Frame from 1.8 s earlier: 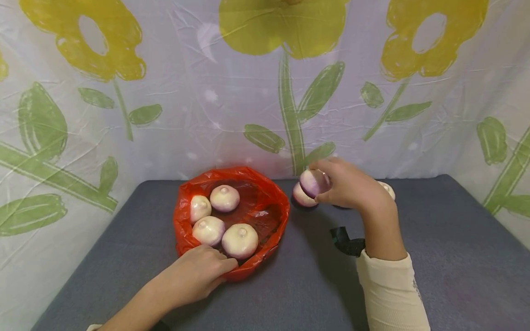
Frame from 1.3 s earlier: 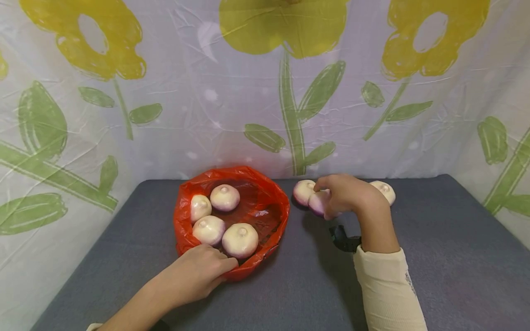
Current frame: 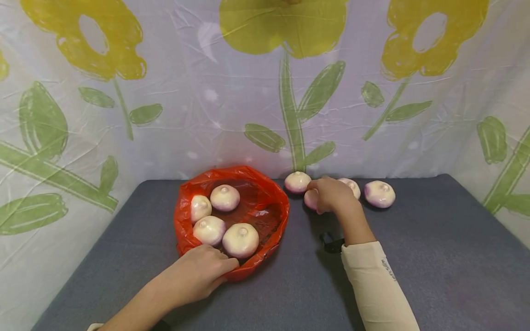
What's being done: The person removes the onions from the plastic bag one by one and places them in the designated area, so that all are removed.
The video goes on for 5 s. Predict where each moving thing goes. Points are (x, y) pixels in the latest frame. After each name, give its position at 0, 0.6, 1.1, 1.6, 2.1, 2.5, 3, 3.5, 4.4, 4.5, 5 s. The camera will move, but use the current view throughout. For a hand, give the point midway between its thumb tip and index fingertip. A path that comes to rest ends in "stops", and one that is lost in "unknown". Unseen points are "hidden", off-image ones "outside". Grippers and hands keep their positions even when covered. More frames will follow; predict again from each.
peeled purple-white onion: (316, 199) (314, 185) (311, 182) (317, 179) stops
peeled purple-white onion: (241, 240) (241, 240) (241, 240) (241, 240) (241, 240) (238, 242) (240, 246) (240, 247) (248, 238) (250, 236) (263, 219)
right hand: (308, 200) (310, 187) (297, 175) (261, 183) (233, 228) (229, 242) (230, 248) (228, 240) (235, 231) (238, 228) (252, 208)

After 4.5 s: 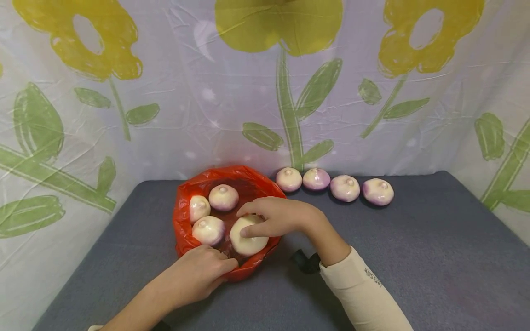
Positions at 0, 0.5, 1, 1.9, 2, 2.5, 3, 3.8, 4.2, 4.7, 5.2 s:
peeled purple-white onion: (248, 235) (262, 218) (283, 203) (307, 190) (306, 193) (302, 205) (302, 205) (304, 203) stops
right hand: (236, 228) (251, 207) (274, 191) (299, 178) (298, 183) (292, 196) (294, 194) (295, 200) (296, 197) (271, 183) (230, 205)

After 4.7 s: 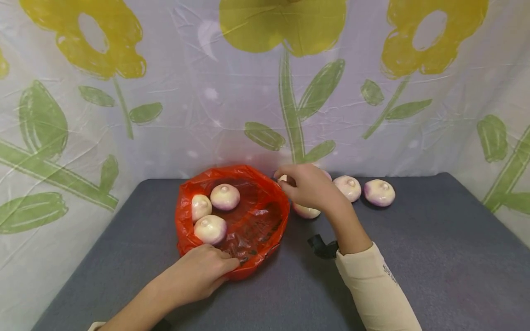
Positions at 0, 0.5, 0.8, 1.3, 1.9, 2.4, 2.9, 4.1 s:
peeled purple-white onion: (225, 197) (225, 197) (225, 197) (225, 197) (224, 196) (224, 196) (222, 197) (239, 217)
right hand: (273, 182) (231, 204) (223, 203) (222, 211) (226, 209) (234, 222) (228, 207) (232, 217)

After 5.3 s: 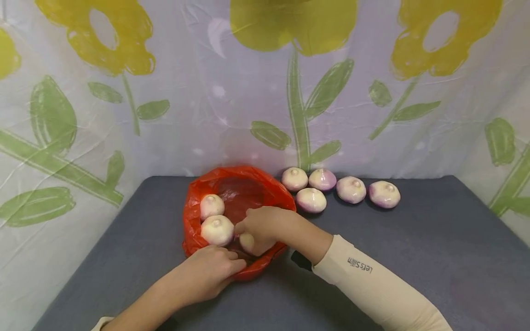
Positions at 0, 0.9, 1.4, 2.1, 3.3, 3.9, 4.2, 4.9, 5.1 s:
peeled purple-white onion: (253, 241) (253, 237) (254, 245) (279, 269) (340, 227) (347, 213) (348, 206) (348, 201) (349, 201)
right hand: (239, 242) (243, 239) (243, 252) (268, 278) (329, 228) (337, 212) (338, 205) stops

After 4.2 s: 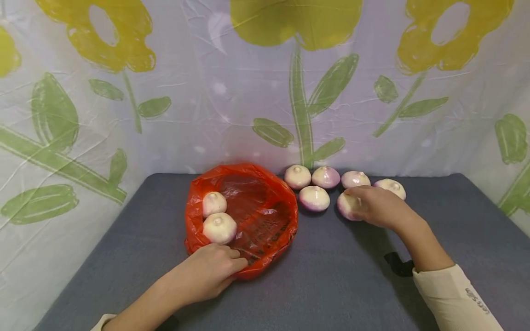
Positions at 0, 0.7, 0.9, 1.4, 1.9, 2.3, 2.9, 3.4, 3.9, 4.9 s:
right hand: (341, 204) (342, 198) (342, 200) (347, 201) (352, 200) (354, 202) (348, 199) (339, 183) (265, 196) (214, 237)

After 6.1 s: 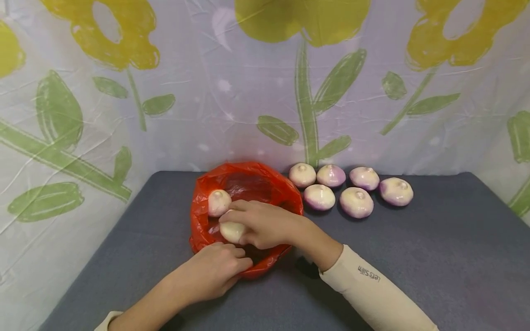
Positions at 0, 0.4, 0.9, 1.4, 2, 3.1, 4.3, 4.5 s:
peeled purple-white onion: (234, 229) (237, 227) (259, 243) (292, 251) (349, 243) (392, 207) stops
right hand: (227, 232) (231, 233) (254, 251) (285, 260) (335, 250) (379, 204) (382, 194) (379, 192)

